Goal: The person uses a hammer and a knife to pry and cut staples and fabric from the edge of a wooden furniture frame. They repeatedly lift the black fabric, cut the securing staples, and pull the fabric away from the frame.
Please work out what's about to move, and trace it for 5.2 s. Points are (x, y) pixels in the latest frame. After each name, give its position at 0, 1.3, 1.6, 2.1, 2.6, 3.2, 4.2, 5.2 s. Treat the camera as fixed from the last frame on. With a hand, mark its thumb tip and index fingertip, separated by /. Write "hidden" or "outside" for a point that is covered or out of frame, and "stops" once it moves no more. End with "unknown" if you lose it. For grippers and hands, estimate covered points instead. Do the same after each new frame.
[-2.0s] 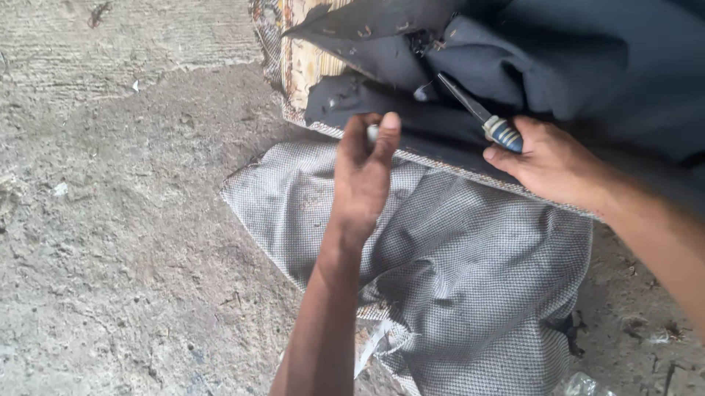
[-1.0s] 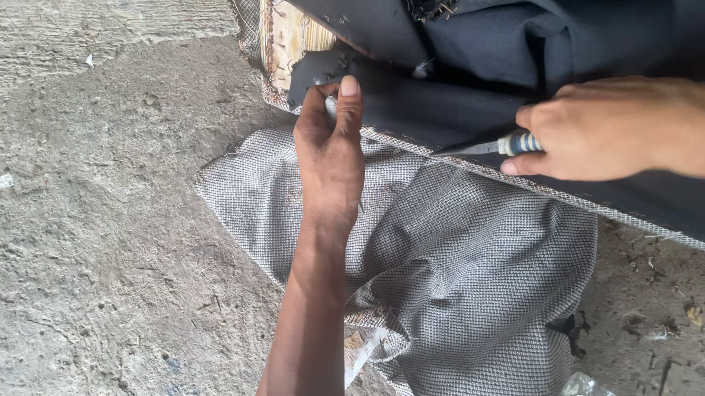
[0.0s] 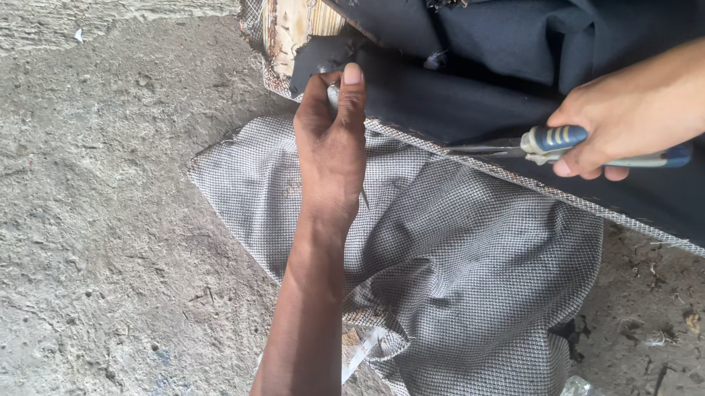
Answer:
long-nose pliers with blue and cream handles: (542, 147) (535, 147) (534, 128) (515, 131) (519, 131) (516, 132) (557, 350) (507, 332)
screwdriver with white handle: (335, 101) (330, 100) (329, 100) (325, 95) (324, 98) (322, 100) (456, 32) (455, 91)
left hand: (353, 70)/(368, 82) (348, 67)/(362, 84) (349, 70)/(362, 87) (343, 70)/(361, 81) (341, 59)/(357, 75) (340, 69)/(356, 82) (494, 2)/(499, 32) (493, 3)/outside
right hand: (556, 176)/(581, 166) (559, 177)/(564, 160) (564, 155)/(575, 146) (524, 154)/(551, 119) (546, 156)/(582, 147) (539, 153)/(562, 129) (554, 373)/(556, 322) (508, 363)/(526, 281)

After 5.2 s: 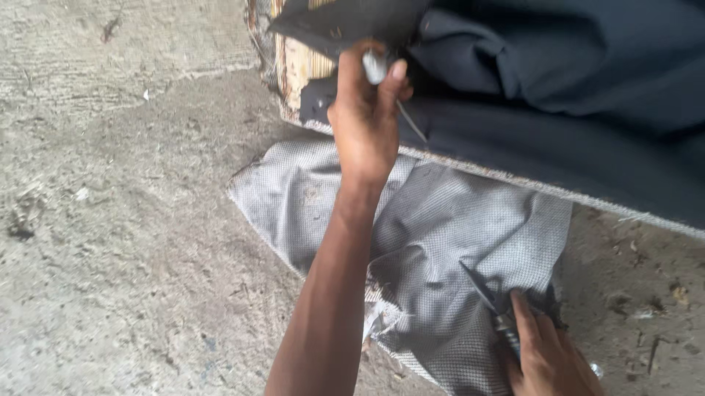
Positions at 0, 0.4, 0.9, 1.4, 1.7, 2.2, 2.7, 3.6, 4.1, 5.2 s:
long-nose pliers with blue and cream handles: (502, 319) (496, 316) (498, 314) (495, 315) (494, 314) (491, 314) (533, 206) (461, 45) (505, 41) (527, 191)
screwdriver with white handle: (394, 99) (392, 103) (388, 92) (401, 94) (407, 97) (409, 96) (417, 106) (426, 94) (438, 73) (430, 85)
left hand: (403, 40)/(382, 22) (406, 73)/(388, 56) (399, 98)/(396, 94) (411, 97)/(412, 92) (415, 102)/(418, 97) (417, 101)/(422, 96) (423, 113)/(422, 108) (432, 104)/(430, 100) (433, 91)/(437, 88) (440, 89)/(441, 93)
right hand: (507, 351)/(516, 269) (511, 358)/(513, 282) (511, 358)/(514, 284) (512, 358)/(512, 284) (507, 353)/(508, 281) (507, 352)/(508, 284) (525, 245)/(547, 194) (492, 81)/(458, 7) (531, 93)/(528, 16) (506, 222)/(529, 173)

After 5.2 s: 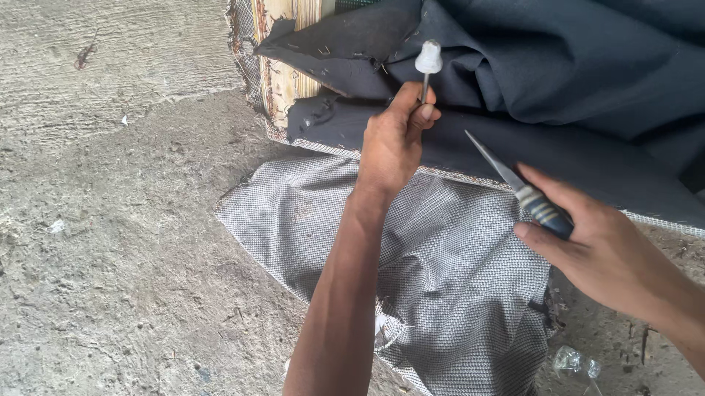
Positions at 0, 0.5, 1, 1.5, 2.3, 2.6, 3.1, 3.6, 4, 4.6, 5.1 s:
long-nose pliers with blue and cream handles: (529, 197) (577, 14) (486, 86) (516, 152) (521, 186) (512, 199) (526, 211) (515, 258) (499, 296) (493, 295) (491, 294)
screwdriver with white handle: (424, 97) (434, 106) (427, 105) (421, 98) (438, 83) (389, 117) (381, 199) (321, 117) (406, 115) (423, 95) (421, 97)
left hand: (435, 100)/(435, 104) (441, 115)/(441, 105) (436, 113)/(432, 111) (431, 104)/(431, 103) (443, 102)/(436, 84) (401, 116)/(404, 118) (397, 181)/(414, 177) (337, 105)/(326, 97) (411, 82)/(404, 54) (441, 84)/(439, 62) (437, 93)/(436, 90)
right hand: (510, 230)/(529, 178) (510, 64)/(536, 9) (494, 126)/(493, 48) (519, 186)/(526, 142) (533, 211)/(534, 185) (527, 221)/(525, 192) (545, 236)/(540, 208) (533, 287)/(525, 262) (502, 323)/(504, 278) (498, 319)/(500, 273) (497, 320)/(500, 271)

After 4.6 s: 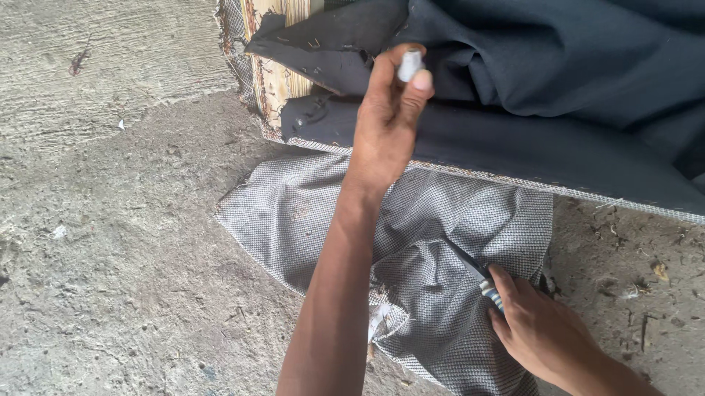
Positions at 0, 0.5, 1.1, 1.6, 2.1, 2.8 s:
long-nose pliers with blue and cream handles: (488, 288) (486, 287) (487, 286) (485, 287) (490, 259) (441, 49)
screwdriver with white handle: (408, 88) (407, 90) (389, 90) (389, 82) (400, 87) (405, 83)
left hand: (425, 77)/(423, 55) (422, 86)/(421, 84) (402, 82)/(391, 82) (402, 80)/(389, 85) (412, 85)/(397, 92) (417, 83)/(405, 87)
right hand: (493, 312)/(494, 266) (493, 312)/(495, 264) (495, 314)/(496, 263) (494, 316)/(496, 265) (488, 274)/(492, 232) (476, 22)/(501, 13)

